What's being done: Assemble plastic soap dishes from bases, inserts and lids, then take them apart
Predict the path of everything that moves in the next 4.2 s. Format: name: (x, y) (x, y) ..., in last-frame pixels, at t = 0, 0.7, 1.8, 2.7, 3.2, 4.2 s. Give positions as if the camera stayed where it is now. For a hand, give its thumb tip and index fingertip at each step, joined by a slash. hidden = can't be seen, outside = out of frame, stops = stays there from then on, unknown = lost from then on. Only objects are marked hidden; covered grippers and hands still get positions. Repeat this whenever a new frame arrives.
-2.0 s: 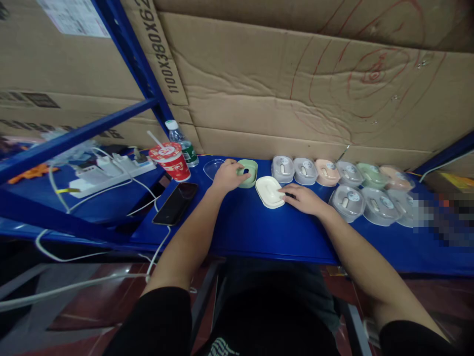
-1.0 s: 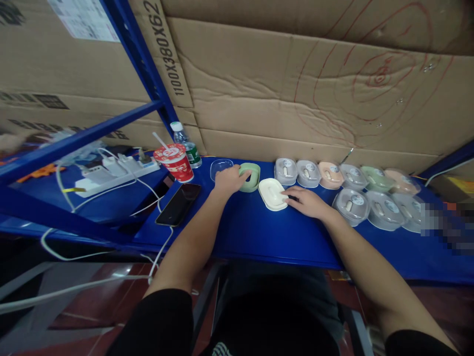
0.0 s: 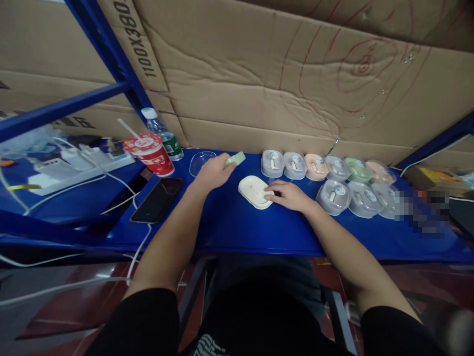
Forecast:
green soap dish shell: (235, 160) (255, 179) (254, 186) (256, 189) stops
cream soap dish base: (256, 192) (249, 199) hidden hidden hidden hidden
clear plastic lid: (201, 163) (201, 163) (211, 151) (256, 183) stops
left hand: (235, 163)/(231, 166) (250, 163)/(249, 170) (213, 158)/(212, 155) (245, 171)/(240, 180) (250, 171)/(243, 175) (250, 172)/(244, 183)
right hand: (265, 197)/(262, 191) (260, 202)/(267, 165) (263, 193)/(269, 168) (268, 183)/(268, 176) (272, 183)/(271, 176) (271, 184)/(274, 173)

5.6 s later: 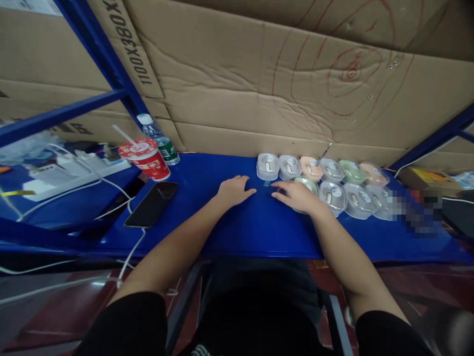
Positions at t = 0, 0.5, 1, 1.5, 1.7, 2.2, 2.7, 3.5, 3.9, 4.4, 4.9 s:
gray soap dish shell: (267, 167) (268, 165) (256, 177) (248, 180) (246, 182) (247, 188) (246, 188) (245, 182) (252, 170) (259, 166) (250, 172)
clear plastic lid: (267, 164) (269, 162) (256, 173) (247, 177) (245, 177) (248, 174) (222, 161) (194, 160) stops
cream soap dish base: hidden hidden hidden hidden hidden hidden hidden hidden hidden (240, 171) (231, 159)
left hand: (256, 189)/(248, 179) (273, 173)/(268, 163) (246, 160)/(248, 167) (237, 161)/(239, 160) (238, 164)/(241, 163) (238, 163)/(242, 162) (207, 158)/(212, 156) (213, 166)/(204, 158) (247, 169)/(245, 181) (241, 170)/(236, 176) (229, 170)/(225, 171)
right hand: (274, 193)/(269, 186) (272, 191)/(265, 180) (252, 199)/(261, 170) (244, 193)/(250, 170) (245, 198)/(248, 173) (251, 185)/(257, 161) (242, 203)/(247, 170) (246, 197)/(244, 188) (250, 183)/(252, 177) (266, 169)/(265, 173) (265, 167)/(266, 174)

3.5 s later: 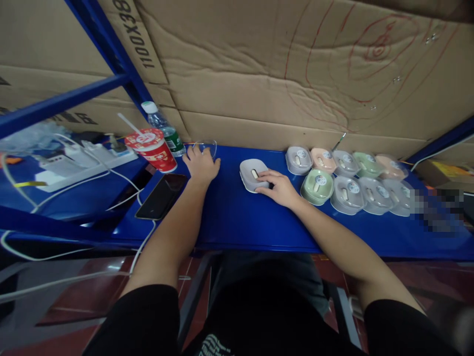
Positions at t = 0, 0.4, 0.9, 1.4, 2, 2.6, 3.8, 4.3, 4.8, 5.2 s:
gray soap dish shell: (254, 175) (263, 162) (268, 158) (260, 165) (262, 174) (245, 172) (231, 157) stops
cream soap dish base: hidden hidden (249, 164) (240, 151) (258, 151) (269, 150) (256, 157) stops
gray soap dish shell: (298, 160) (298, 160) (298, 160) (298, 160) (298, 160) (298, 160) (298, 160) (298, 160) (290, 164) (281, 170)
clear plastic lid: (298, 157) (298, 157) (298, 157) (298, 157) (298, 157) (298, 157) (298, 157) (298, 157) (290, 160) (281, 166)
left hand: (220, 159)/(211, 149) (256, 162)/(254, 174) (250, 162)/(245, 169) (237, 162)/(233, 164) (251, 166)/(249, 165) (264, 190)/(263, 164) (240, 169)/(224, 155) stops
right hand: (255, 190)/(253, 181) (260, 176)/(262, 170) (277, 162)/(275, 165) (275, 160)/(275, 167) (255, 186)/(255, 165) (274, 160)/(277, 162) (255, 181)/(262, 166) (263, 177)/(273, 159) (267, 177)/(273, 159) (269, 176)/(273, 161)

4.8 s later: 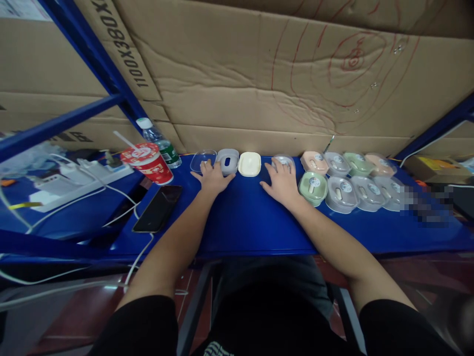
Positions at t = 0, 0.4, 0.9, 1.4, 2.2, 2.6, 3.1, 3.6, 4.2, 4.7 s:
gray soap dish shell: (284, 168) (275, 175) (274, 181) (274, 181) (274, 177) (276, 176) (260, 162) (224, 153) (228, 157) (226, 157)
clear plastic lid: (284, 164) (275, 171) (269, 171) (243, 146) (203, 159) stops
cream soap dish base: hidden hidden hidden hidden hidden hidden (281, 177) (274, 178) (272, 176) (277, 162)
left hand: (235, 173)/(222, 163) (235, 174)/(221, 163) (254, 182)/(252, 156) (241, 172)/(232, 150) (215, 164)/(193, 156) (218, 158)/(195, 145) (265, 187)/(262, 166) (224, 168)/(230, 166) (228, 171)/(228, 167) (228, 169)/(228, 165)
right hand: (263, 182)/(267, 164) (264, 181)/(267, 166) (285, 157)/(270, 161) (274, 166)/(270, 159) (261, 190)/(265, 172) (267, 178)/(268, 168) (267, 176)/(261, 154) (263, 193)/(266, 177) (266, 185)/(267, 185) (269, 171)/(272, 172)

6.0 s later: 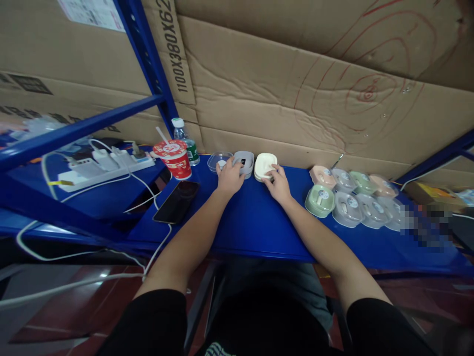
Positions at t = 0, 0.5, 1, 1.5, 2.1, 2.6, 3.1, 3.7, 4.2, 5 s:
green soap dish shell: (321, 202) (321, 202) (321, 202) (321, 202) (321, 202) (321, 202) (321, 202) (304, 206) (270, 201) (274, 198)
clear plastic lid: (321, 198) (321, 198) (321, 198) (321, 198) (321, 198) (321, 198) (321, 198) (305, 203) (271, 197) (216, 141)
cream soap dish base: (265, 166) (269, 156) (266, 156) (265, 169) stops
left hand: (244, 174)/(243, 167) (260, 176)/(262, 166) (262, 179)/(267, 173) (245, 175)/(246, 169) (243, 175)/(247, 169) (238, 163)/(226, 157) (231, 161)/(222, 161) (262, 178)/(258, 169) (267, 183)/(266, 176) (204, 154)/(207, 149)
right hand: (263, 179)/(265, 177) (264, 176)/(264, 171) (268, 173)/(268, 157) (264, 181)/(262, 171) (263, 181)/(262, 170) (263, 182)/(261, 170) (263, 183)/(264, 166) (288, 187)/(288, 178) (265, 215)/(262, 184) (275, 177)/(275, 170)

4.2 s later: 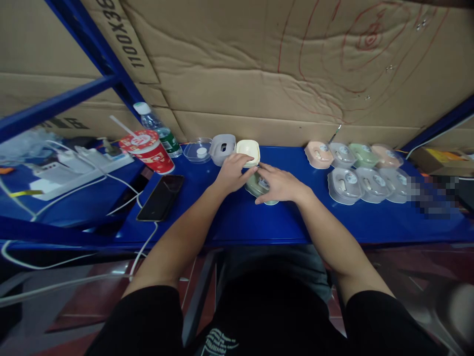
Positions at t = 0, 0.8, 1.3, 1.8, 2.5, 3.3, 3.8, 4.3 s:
green soap dish shell: (261, 187) (264, 184) (264, 184) (262, 182) (262, 176) (260, 163) (267, 151) (220, 141)
clear plastic lid: (261, 183) (191, 125) (195, 137) (198, 147) stops
left hand: (255, 168)/(254, 161) (181, 142)/(184, 137) unknown
right hand: (256, 202)/(251, 170) (261, 161)/(262, 152) (262, 165)/(261, 158) (258, 200)/(255, 170) (264, 187)/(255, 166) (272, 172)/(261, 162) (291, 136)/(277, 147) (270, 178)/(269, 173)

